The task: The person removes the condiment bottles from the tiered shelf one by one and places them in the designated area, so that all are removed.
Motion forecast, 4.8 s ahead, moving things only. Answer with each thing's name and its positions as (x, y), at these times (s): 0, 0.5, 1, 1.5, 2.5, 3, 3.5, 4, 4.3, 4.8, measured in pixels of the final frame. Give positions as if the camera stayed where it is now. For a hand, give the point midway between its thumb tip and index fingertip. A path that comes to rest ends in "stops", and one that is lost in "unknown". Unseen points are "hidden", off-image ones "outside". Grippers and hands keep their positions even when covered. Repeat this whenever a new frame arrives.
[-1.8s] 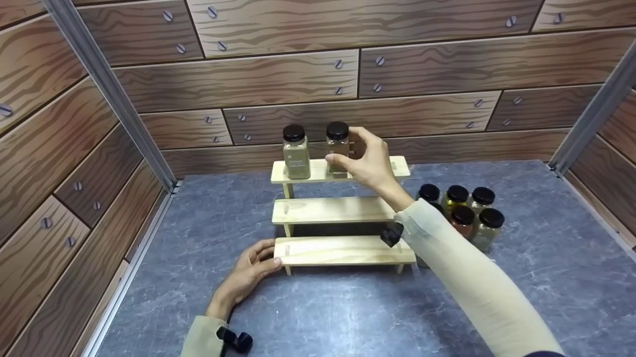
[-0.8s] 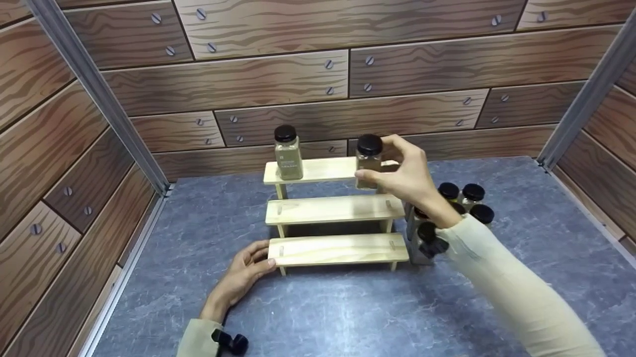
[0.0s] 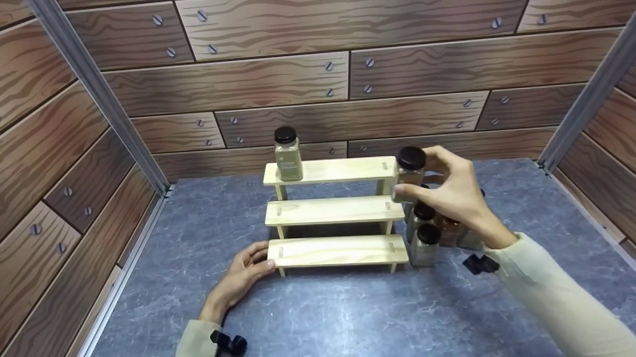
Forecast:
black-capped jar of brown spice: (407, 176) (431, 181) (447, 196) (458, 205) (463, 220) (462, 228) (459, 236) (456, 242) stops
right hand: (410, 180) (433, 187) (449, 200) (461, 208) (465, 225) (464, 231) (461, 240) (457, 244) (457, 246) (456, 250)

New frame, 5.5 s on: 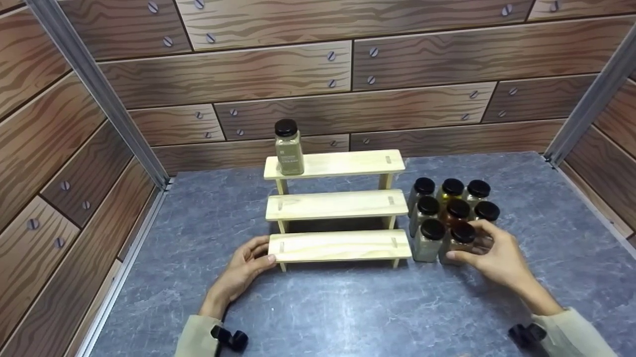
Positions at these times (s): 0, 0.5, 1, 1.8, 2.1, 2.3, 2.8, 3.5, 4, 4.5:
right hand: (460, 244) (460, 243) (458, 219) (396, 189) (374, 183) (360, 178) (327, 165) (305, 152) (298, 151) (300, 150)

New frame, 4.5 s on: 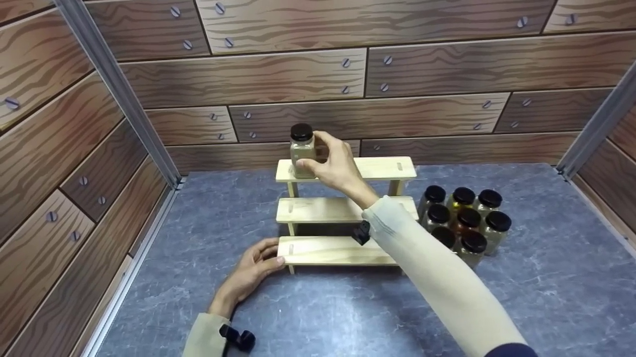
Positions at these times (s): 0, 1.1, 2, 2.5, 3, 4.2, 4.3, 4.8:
black-capped jar of pale green spice: (303, 152) (353, 162) (415, 177) (446, 187) (475, 197) (512, 220) (515, 221) (518, 230)
right hand: (312, 154) (359, 166) (419, 182) (450, 192) (477, 200) (516, 224) (518, 225) (522, 236)

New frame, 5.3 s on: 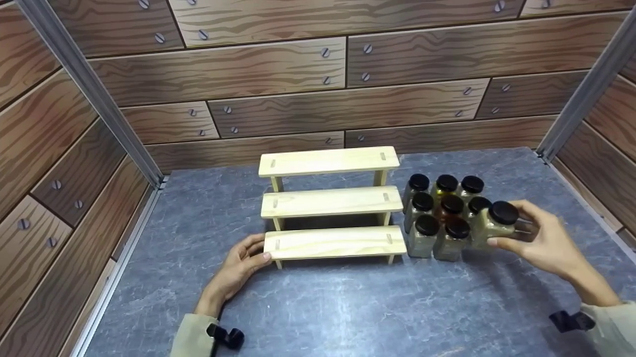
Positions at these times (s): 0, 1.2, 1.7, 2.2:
black-capped jar of pale green spice: (493, 227) (483, 242) stops
right hand: (496, 230) (486, 243) stops

